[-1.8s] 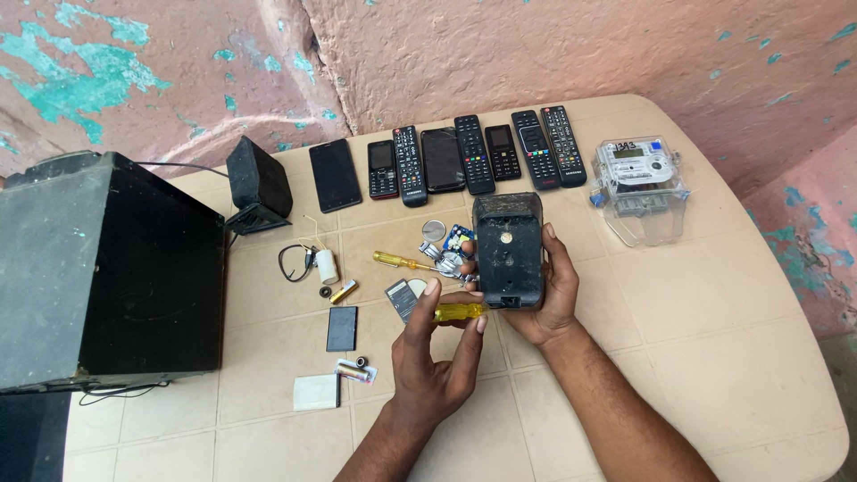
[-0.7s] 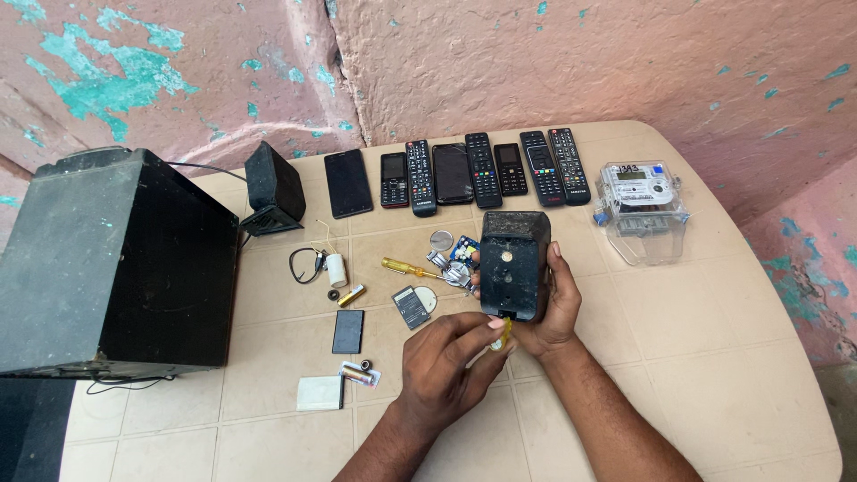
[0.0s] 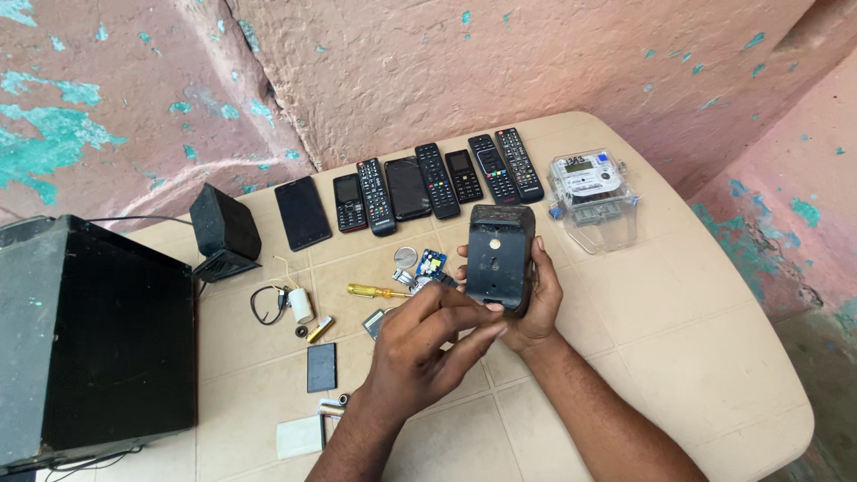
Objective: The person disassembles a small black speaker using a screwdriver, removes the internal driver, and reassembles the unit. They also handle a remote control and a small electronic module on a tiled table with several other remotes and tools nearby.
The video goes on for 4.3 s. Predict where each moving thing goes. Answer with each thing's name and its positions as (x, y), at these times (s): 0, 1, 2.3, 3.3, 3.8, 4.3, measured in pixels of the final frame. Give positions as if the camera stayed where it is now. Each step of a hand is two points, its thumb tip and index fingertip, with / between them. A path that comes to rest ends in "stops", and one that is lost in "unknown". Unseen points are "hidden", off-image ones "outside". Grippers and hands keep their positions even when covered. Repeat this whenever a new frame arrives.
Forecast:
yellow-handled screwdriver: hidden (486, 325) hidden (493, 338) (468, 318) (463, 312)
left hand: (497, 333)/(489, 312) (501, 339)/(483, 316) (497, 360)/(502, 337) (486, 367)/(499, 336) (489, 325)/(467, 318) (468, 321)/(441, 317)
right hand: (543, 239)/(482, 233) (544, 235)/(483, 226) (546, 235)/(478, 230) (550, 235)/(489, 222) (543, 239)/(485, 229) (541, 238)/(500, 231)

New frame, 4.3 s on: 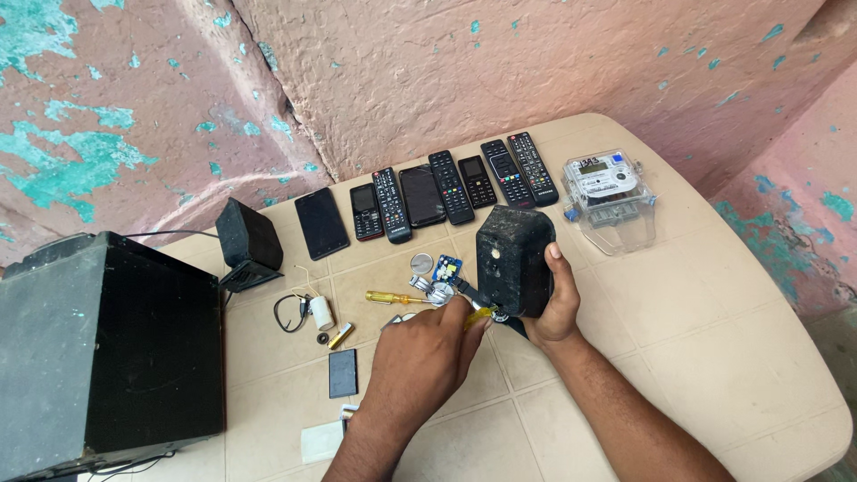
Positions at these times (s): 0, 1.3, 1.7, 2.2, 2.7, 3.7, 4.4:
yellow-handled screwdriver: (478, 316) (469, 329) (469, 328) (464, 333) (469, 329) (481, 327) (442, 338)
left hand: (483, 325)/(457, 322) (480, 335)/(460, 324) (478, 339)/(459, 320) (481, 333)/(451, 354) (479, 333)/(452, 353) (490, 341)/(464, 331) (468, 328)/(432, 354)

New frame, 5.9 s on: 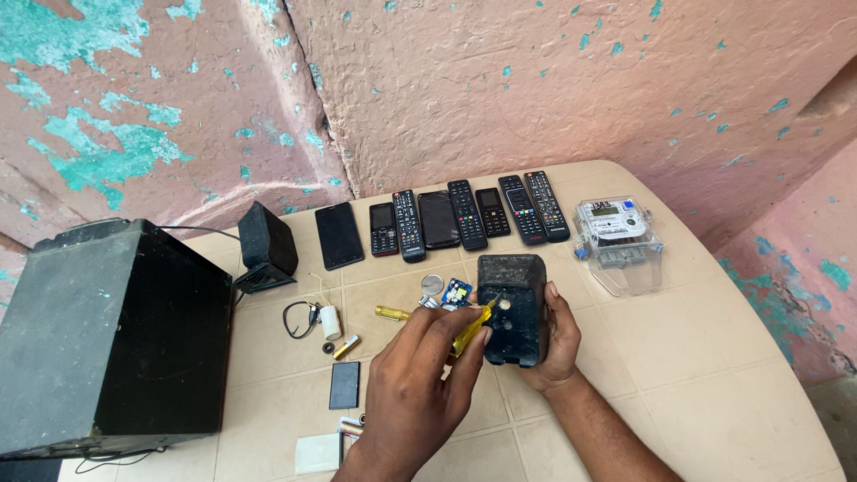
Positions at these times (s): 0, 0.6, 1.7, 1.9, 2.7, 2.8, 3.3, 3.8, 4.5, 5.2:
yellow-handled screwdriver: (471, 328) (470, 313) (451, 327) (459, 322) (450, 320) (443, 320) (446, 316) (442, 319) (443, 316) (438, 323)
black speaker rear casing: (512, 309) (509, 313) (505, 311) (506, 310) (501, 309) (499, 310) (499, 309) (495, 310) (491, 315) (488, 318)
left hand: (484, 341)/(476, 311) (460, 323)/(449, 328) (468, 333)/(447, 321) (471, 330)/(449, 321) (461, 328)/(434, 334) (455, 325)/(430, 339) (460, 321)/(436, 321) (452, 326)/(436, 319) (436, 314)/(429, 333) (451, 324)/(433, 321)
right hand: (552, 285)/(500, 277) (551, 297)/(511, 286) (540, 303)/(510, 290) (541, 300)/(510, 286) (531, 301)/(505, 281) (529, 303)/(504, 282) (529, 300)/(502, 281) (525, 300)/(500, 284) (519, 303)/(497, 285) (514, 307)/(494, 286)

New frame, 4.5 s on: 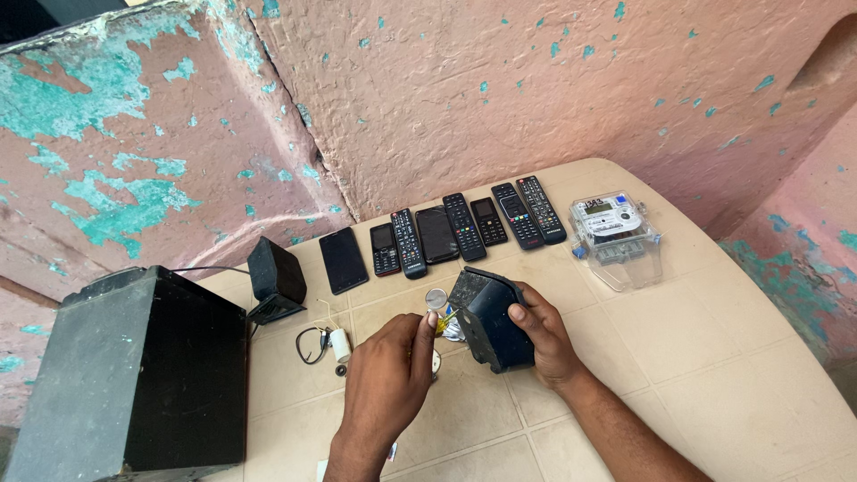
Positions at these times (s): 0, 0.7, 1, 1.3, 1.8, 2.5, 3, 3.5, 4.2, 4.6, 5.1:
yellow-handled screwdriver: (439, 325) (433, 332) (423, 338) (428, 337) (439, 314) (424, 312) (413, 309) (399, 301) (360, 287) (372, 290) hidden
black speaker rear casing: (489, 320) (486, 323) (484, 321) (485, 322) (473, 323) (467, 323) (455, 326) (436, 331) (406, 323) (411, 321) (378, 324)
speaker front panel with driver: (514, 313) (512, 315) (510, 313) (510, 314) (495, 315) (489, 318) (491, 315) (489, 316) (502, 311) (499, 312) (498, 318)
left hand: (431, 324)/(428, 343) (445, 333)/(430, 331) (442, 328)/(430, 339) (441, 338)/(423, 347) (498, 333)/(449, 317) (476, 333)/(446, 312) (454, 330)/(434, 306) (413, 316)/(420, 300) (365, 314)/(389, 286) (374, 313)/(400, 292) (339, 320)/(373, 295)
right hand: (514, 306)/(493, 290) (509, 309)/(490, 291) (508, 305)/(489, 294) (507, 301)/(485, 294) (496, 303)/(475, 297) (496, 297)/(476, 289) (501, 295)/(478, 290) (502, 291)/(474, 295) (534, 276)/(474, 283) (529, 278)/(471, 285) (532, 283)/(469, 291)

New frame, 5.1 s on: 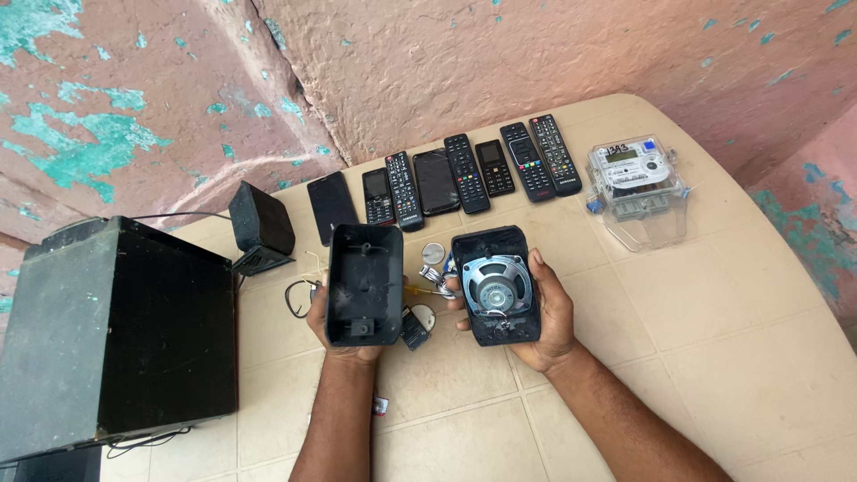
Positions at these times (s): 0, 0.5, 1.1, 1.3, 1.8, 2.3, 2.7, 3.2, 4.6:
yellow-handled screwdriver: hidden hidden (260, 248) (268, 278) (278, 317) (307, 311) (314, 317) (311, 318) (389, 337)
black speaker rear casing: (364, 285) (333, 281) (315, 265) (315, 295) (327, 333) (362, 325) (370, 324) (372, 325) (368, 315)
speaker front panel with driver: (495, 287) (491, 287) (490, 283) (491, 283) (474, 307) (458, 316) stops
left hand: (322, 281)/(360, 254) (303, 291)/(339, 258) (267, 255)/(301, 240) (274, 284)/(321, 270) (288, 315)/(307, 313) (323, 307)/(340, 303) (347, 314)/(334, 319) (341, 314)/(328, 323) (400, 341)/(387, 314)
right hand: (537, 250)/(465, 254) (529, 250)/(462, 253) (523, 248)/(462, 253) (523, 249)/(466, 256) (491, 271)/(473, 273) (464, 296)/(466, 267) (468, 291)/(465, 262) (481, 303)/(466, 298) (459, 346)/(458, 330)

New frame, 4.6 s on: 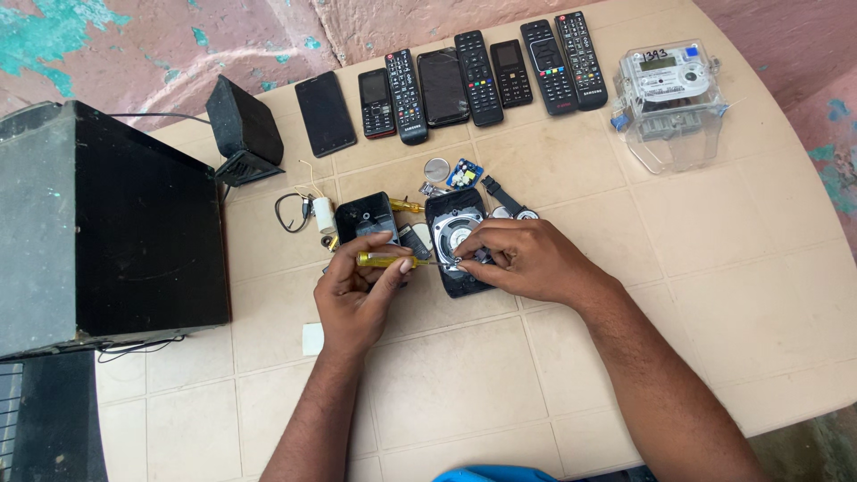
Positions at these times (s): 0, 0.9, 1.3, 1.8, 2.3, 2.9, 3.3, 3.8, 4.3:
yellow-handled screwdriver: (390, 260) (372, 250) (386, 257) (402, 242) (405, 242) (406, 259) (430, 267) (428, 263) (421, 262)
left hand: (401, 265)/(387, 236) (371, 253)/(334, 234) (389, 259)/(362, 236) (397, 246)/(370, 230) (402, 249)/(375, 235) (400, 264)/(371, 254) (441, 276)/(418, 263) (439, 272)/(418, 261) (429, 269)/(409, 256)
right hand: (464, 272)/(463, 255) (464, 277)/(461, 262) (479, 289)/(475, 278) (486, 290)/(480, 272) (490, 219)/(488, 209) (490, 229)/(488, 213) stops

